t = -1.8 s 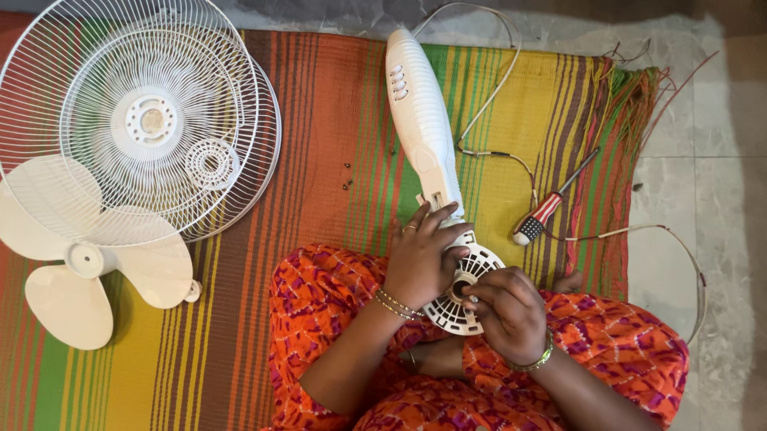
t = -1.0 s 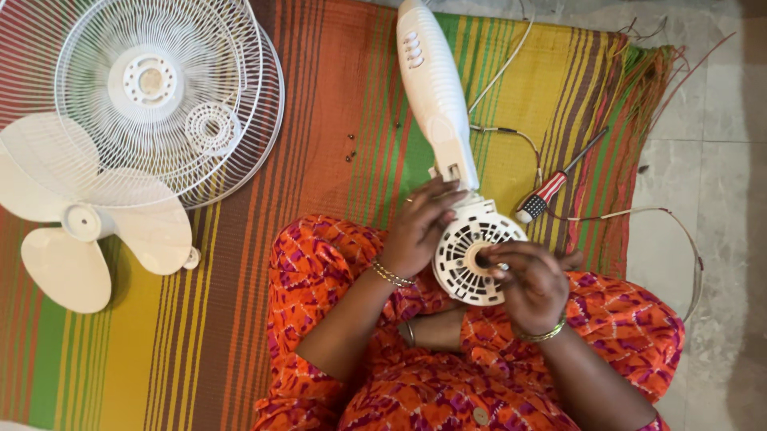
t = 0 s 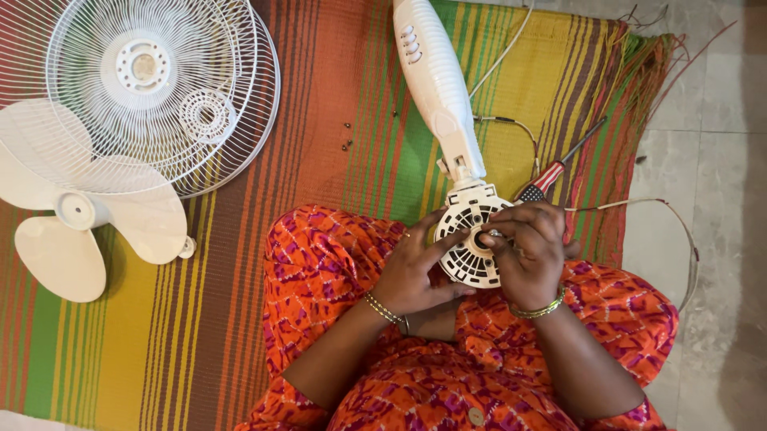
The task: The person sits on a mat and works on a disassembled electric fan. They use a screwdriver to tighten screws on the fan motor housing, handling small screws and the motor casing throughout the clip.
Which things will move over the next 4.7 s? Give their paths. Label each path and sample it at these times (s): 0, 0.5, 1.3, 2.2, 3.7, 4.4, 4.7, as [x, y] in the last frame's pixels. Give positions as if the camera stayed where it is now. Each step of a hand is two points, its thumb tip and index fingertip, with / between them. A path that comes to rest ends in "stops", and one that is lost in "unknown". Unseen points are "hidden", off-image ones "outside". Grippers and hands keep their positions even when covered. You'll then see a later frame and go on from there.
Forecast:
white fan motor housing with attached stand: [475, 231] [478, 223] [472, 223] [461, 219] [511, 267] [484, 286] [505, 231]
left hand: [470, 295]/[467, 231] [475, 286]/[472, 224] [470, 238]/[475, 233] [457, 235]/[468, 232] [526, 311]/[535, 305] [468, 295]/[477, 290] [502, 249]/[505, 242]
right hand: [482, 235]/[488, 225] [489, 232]/[495, 224] [497, 232]/[502, 188] [485, 244]/[494, 186] [486, 229]/[454, 236] [490, 339]/[526, 259] [523, 261]/[552, 200]

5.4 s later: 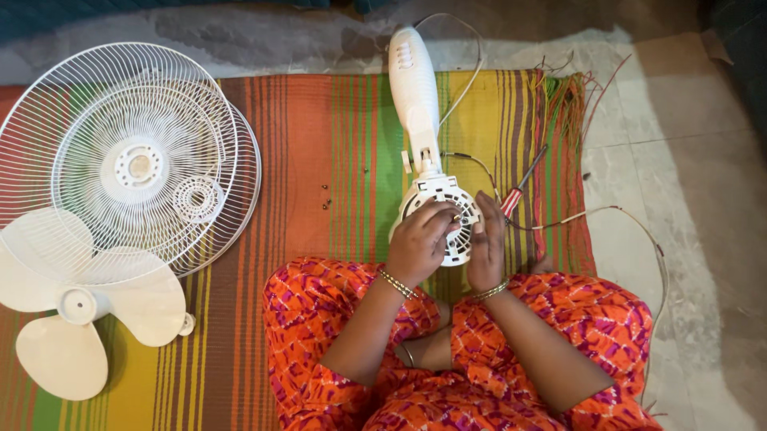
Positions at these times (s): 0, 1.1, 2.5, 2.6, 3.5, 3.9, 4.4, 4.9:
left hand: [444, 228]/[453, 214] [434, 213]/[437, 205] [431, 219]/[440, 211] [436, 221]/[443, 212] [433, 223]/[438, 216] [438, 225]/[443, 219] [445, 229]/[446, 225] [455, 239]/[453, 227]
right hand: [478, 224]/[479, 197] [431, 261]/[454, 206] [424, 265]/[457, 216] [427, 265]/[456, 216] [457, 251]/[476, 207] [456, 242]/[463, 212] [449, 234]/[444, 214] [461, 236]/[452, 226]

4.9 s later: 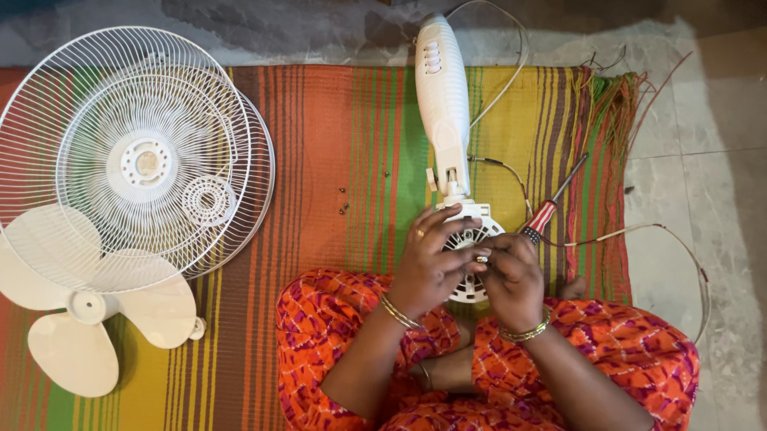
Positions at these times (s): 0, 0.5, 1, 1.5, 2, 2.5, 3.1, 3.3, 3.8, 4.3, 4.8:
white fan motor housing with attached stand: [467, 243] [468, 251] [470, 255] [471, 257] [476, 258] [473, 264] [474, 264] [476, 264] [475, 265] [473, 267] [478, 260]
left hand: [481, 268]/[480, 254] [440, 215]/[440, 223] [466, 247]/[450, 212] [463, 254]/[437, 236] [464, 258]/[444, 236] [471, 262]/[439, 244] [463, 259]/[450, 239] [461, 258]/[444, 229] [457, 251]/[435, 217] [455, 251]/[434, 218] [460, 255]/[434, 216]
right hand: [486, 262]/[477, 251] [481, 264]/[481, 255] [480, 268]/[483, 261] [481, 268]/[481, 260] [490, 271]/[491, 264] [484, 276]/[486, 266] [481, 278]/[485, 268] [485, 277]/[486, 270] [485, 276]/[486, 269] [483, 271]/[491, 263] [476, 228]/[468, 215]

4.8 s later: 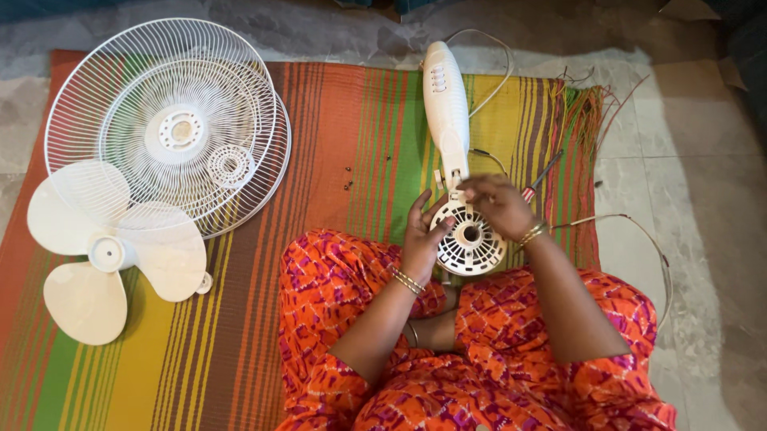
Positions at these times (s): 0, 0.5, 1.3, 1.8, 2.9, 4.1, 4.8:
left hand: [451, 219]/[430, 191] [438, 220]/[428, 185] [438, 223]/[429, 183] [439, 226]/[434, 186] [435, 227]/[443, 195] [447, 224]/[449, 189] [456, 219]/[463, 186]
right hand: [466, 199]/[459, 188] [460, 201]/[456, 192] [459, 200]/[461, 193] [458, 201]/[469, 194] [499, 196]/[474, 197] [483, 223]/[478, 212] [514, 220]/[490, 221]

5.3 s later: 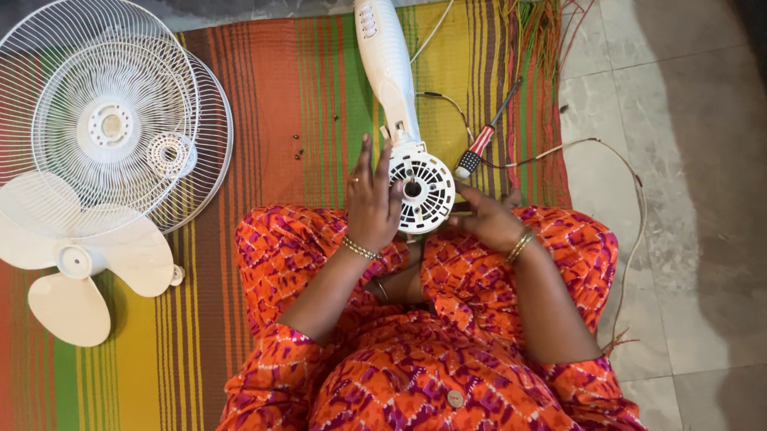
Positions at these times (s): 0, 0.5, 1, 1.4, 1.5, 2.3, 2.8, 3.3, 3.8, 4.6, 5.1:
white fan motor housing with attached stand: [417, 186] [405, 180] [403, 180] [403, 181] [404, 183] [406, 184] [406, 183] [408, 193] [407, 194] [407, 199] [402, 202]
left hand: [397, 182]/[386, 144] [426, 220]/[438, 184] [429, 219]/[435, 183] [428, 215]/[437, 185] [429, 217]/[437, 189] [424, 211]/[436, 195] [404, 226]/[379, 185] [377, 193]/[379, 167] [379, 191]/[377, 164] [408, 152]/[402, 157] [406, 155]/[391, 142]
right hand: [452, 222]/[453, 187] [436, 214]/[439, 177] [437, 211]/[433, 178] [435, 212]/[434, 178] [436, 212]/[435, 178] [444, 202]/[441, 182] [453, 186]/[448, 175] [426, 158]/[423, 169] [426, 162]/[424, 174] [422, 159]/[420, 168] [445, 147]/[415, 159]

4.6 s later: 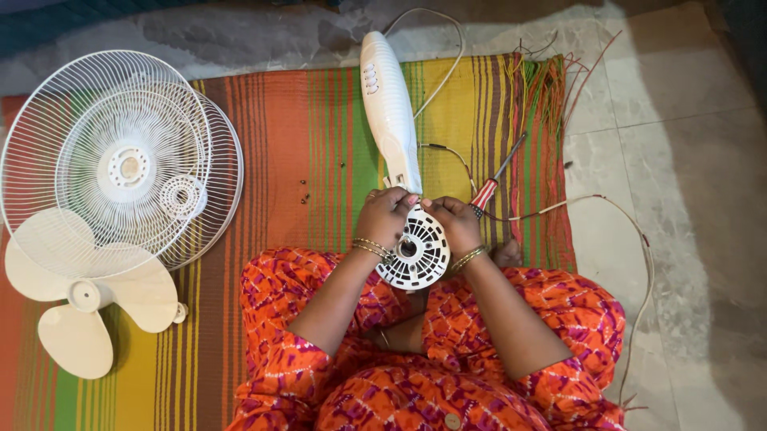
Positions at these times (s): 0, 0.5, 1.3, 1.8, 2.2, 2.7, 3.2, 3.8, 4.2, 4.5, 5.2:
white fan motor housing with attached stand: [411, 241] [407, 245] [400, 244] [397, 250] [400, 246] [404, 247] [404, 250] [402, 252] [411, 247] stops
left hand: [414, 197]/[408, 200] [412, 199]/[398, 187] [396, 188]/[391, 187] [401, 189]/[391, 187] [410, 191]/[401, 199] [427, 240]/[412, 210] [423, 226]/[414, 212] [411, 215]/[412, 200] [385, 212]/[394, 201] [387, 213]/[402, 210] [392, 206]/[395, 201]
right hand: [427, 202]/[426, 211] [450, 194]/[420, 203] [409, 235]/[411, 205] [413, 242]/[410, 210] [423, 211]/[417, 206] [452, 191]/[426, 201] [432, 206]/[422, 201] [430, 213]/[418, 203] [425, 197]/[419, 207] [424, 200]/[422, 210] [444, 185]/[422, 202]

